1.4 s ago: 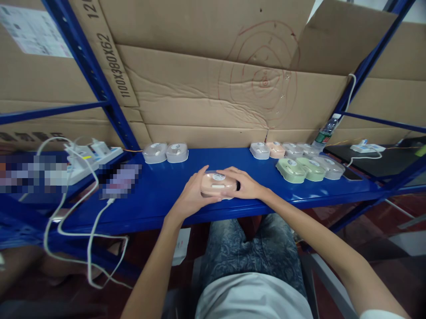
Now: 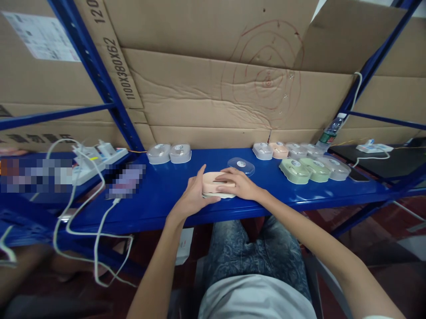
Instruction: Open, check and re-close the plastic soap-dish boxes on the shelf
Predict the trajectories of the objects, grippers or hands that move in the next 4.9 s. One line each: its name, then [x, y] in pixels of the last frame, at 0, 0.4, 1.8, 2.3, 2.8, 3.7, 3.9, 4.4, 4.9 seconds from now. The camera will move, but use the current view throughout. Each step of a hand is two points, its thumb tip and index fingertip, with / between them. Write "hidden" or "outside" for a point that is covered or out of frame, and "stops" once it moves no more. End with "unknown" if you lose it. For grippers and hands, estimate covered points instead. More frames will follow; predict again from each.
peach soap-dish box base: [219, 191] [220, 187] [222, 190] [220, 190] [221, 190] [222, 189] [221, 189] [221, 189] [223, 182]
peach slotted soap-dish insert: [218, 183] [226, 165] [221, 183] [220, 184] [220, 183] [222, 184] [220, 183] [220, 184] [223, 178]
clear plastic soap-dish lid: [241, 165] [241, 165] [241, 165] [241, 165] [241, 165] [227, 167] [220, 177] [221, 180] [224, 175]
right hand: [217, 189]/[214, 181] [232, 168]/[229, 167] unknown

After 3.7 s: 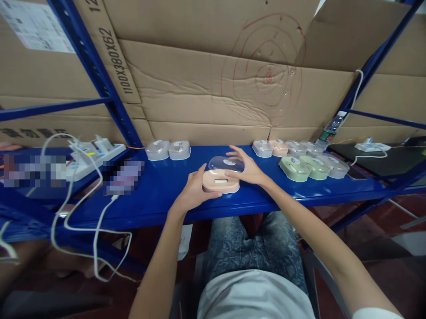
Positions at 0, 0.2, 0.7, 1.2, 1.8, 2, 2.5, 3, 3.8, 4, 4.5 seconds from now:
peach soap-dish box base: [221, 186] [220, 186] [220, 186] [223, 180] [260, 168] [265, 168] [270, 168] stops
peach slotted soap-dish insert: [221, 181] [219, 180] [219, 181] [222, 175] [259, 164] [264, 163] [270, 164] stops
clear plastic soap-dish lid: [226, 164] [220, 174] [220, 177] [223, 172] [260, 162] [265, 162] [270, 162] stops
green soap-dish box with clear lid: [314, 167] [314, 167] [314, 167] [314, 167] [314, 167] [314, 167] [314, 167] [314, 167] [308, 162] stops
grey soap-dish box with clear lid: [335, 167] [335, 167] [335, 167] [335, 167] [335, 167] [335, 167] [335, 167] [335, 167] [335, 167] [330, 162] [326, 160]
right hand: [226, 175]/[228, 146] [219, 189]/[219, 153] [221, 197]/[218, 156] [219, 187]/[224, 159] [252, 168]/[266, 153] [259, 165]/[274, 150] [271, 170]/[290, 153] [270, 170]/[286, 155] [300, 164]/[309, 157] [314, 162]/[323, 155] [314, 160]/[322, 157]

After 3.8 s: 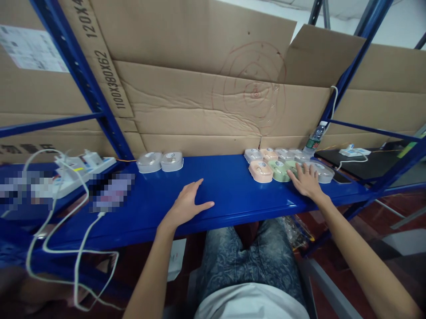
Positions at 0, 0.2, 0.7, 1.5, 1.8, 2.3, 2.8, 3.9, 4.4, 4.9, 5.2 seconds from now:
grey soap-dish box base: [172, 165] [172, 165] [172, 165] [172, 165] [172, 165] [172, 165] [172, 165] [173, 162] [202, 180] [209, 197] [209, 200]
grey slotted soap-dish insert: [172, 160] [172, 160] [172, 160] [172, 160] [172, 160] [172, 160] [172, 160] [173, 159] [201, 177] [208, 192] [209, 194]
clear plastic soap-dish lid: [172, 158] [172, 158] [172, 158] [172, 158] [172, 158] [172, 158] [172, 158] [173, 157] [200, 174] [207, 189] [219, 172]
grey soap-dish box with clear lid: [323, 172] [316, 169] [313, 167] stops
left hand: [213, 201]/[203, 179] [213, 202]/[203, 180] [213, 202]/[203, 180] [213, 202]/[205, 181] [213, 202]/[205, 181] [213, 202]/[205, 181] [214, 202]/[206, 181] [194, 172]/[182, 157] [202, 186]/[198, 180] [210, 202]/[200, 176] [210, 205]/[192, 171]
right hand: [289, 171]/[298, 164] [302, 168]/[310, 162] [302, 166]/[310, 164] [302, 163]/[319, 160] [298, 161]/[316, 163] [275, 173]/[303, 162] [259, 176]/[281, 165] [258, 180]/[273, 162] [252, 184]/[260, 161] [211, 206]/[206, 180] [221, 176]/[223, 165]

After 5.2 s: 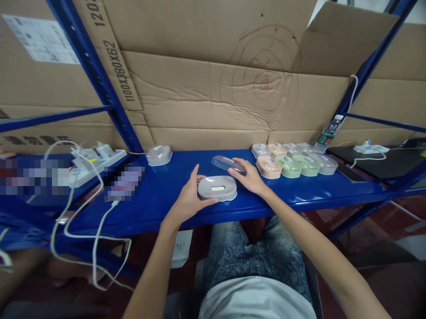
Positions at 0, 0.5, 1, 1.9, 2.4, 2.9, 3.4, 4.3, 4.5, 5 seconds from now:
clear plastic soap-dish lid: [228, 165] [228, 165] [230, 166] [230, 166] [230, 166] [230, 166] [229, 165] [233, 163] [221, 175] [218, 182]
left hand: [218, 198]/[200, 163] [219, 199]/[206, 170] [219, 199]/[202, 168] [218, 199]/[201, 167] [217, 199]/[207, 170] [216, 198]/[211, 173] [215, 196]/[208, 173] [215, 196]/[202, 167] stops
right hand: [229, 170]/[231, 158] [227, 171]/[229, 157] [217, 192]/[216, 176] [218, 191]/[217, 177] [217, 200]/[213, 182] [218, 201]/[213, 182] [232, 171]/[229, 166] [236, 167]/[234, 157] [227, 181]/[221, 169] [224, 193]/[215, 178]

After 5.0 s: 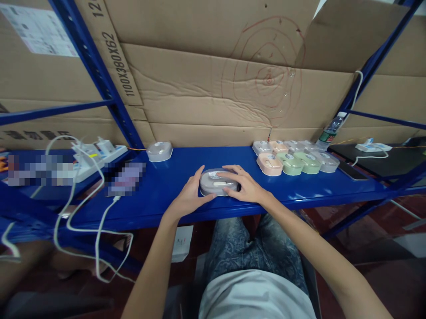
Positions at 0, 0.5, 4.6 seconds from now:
grey soap-dish box base: [219, 188] [220, 189] [248, 152]
grey slotted soap-dish insert: [218, 183] [219, 183] [248, 148]
clear plastic soap-dish lid: [218, 179] [219, 179] [248, 146]
grey soap-dish box base: [160, 154] [160, 154] [181, 155]
grey slotted soap-dish insert: [160, 150] [160, 150] [181, 152]
clear plastic soap-dish lid: [160, 147] [160, 147] [182, 150]
left hand: [216, 194]/[204, 166] [216, 193]/[207, 168] [187, 157]/[177, 150]
right hand: [224, 191]/[216, 176] [227, 196]/[218, 176] [263, 223]/[235, 251]

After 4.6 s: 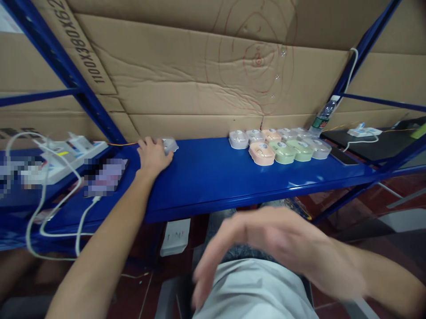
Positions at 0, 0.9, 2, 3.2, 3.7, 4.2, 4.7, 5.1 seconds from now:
grey soap-dish box base: [166, 149] [207, 181] [209, 184] [209, 184] [209, 180] [208, 183] stops
grey slotted soap-dish insert: [166, 145] [206, 176] [207, 177] [206, 172] [209, 158] [206, 173] stops
clear plastic soap-dish lid: [166, 143] [206, 172] [223, 155] stops
left hand: [172, 150]/[161, 143] [210, 187]/[199, 157] [210, 191]/[196, 158] [211, 190]/[192, 158] [210, 191]/[193, 157] [209, 191]/[192, 158] [209, 191]/[195, 159] [209, 191]/[197, 161]
right hand: [238, 224]/[209, 255] [205, 191]/[199, 165] [207, 180]/[203, 158] [204, 178]/[201, 159] [215, 157]/[213, 145] [204, 184]/[201, 157] [204, 193]/[200, 160] [204, 198]/[200, 167]

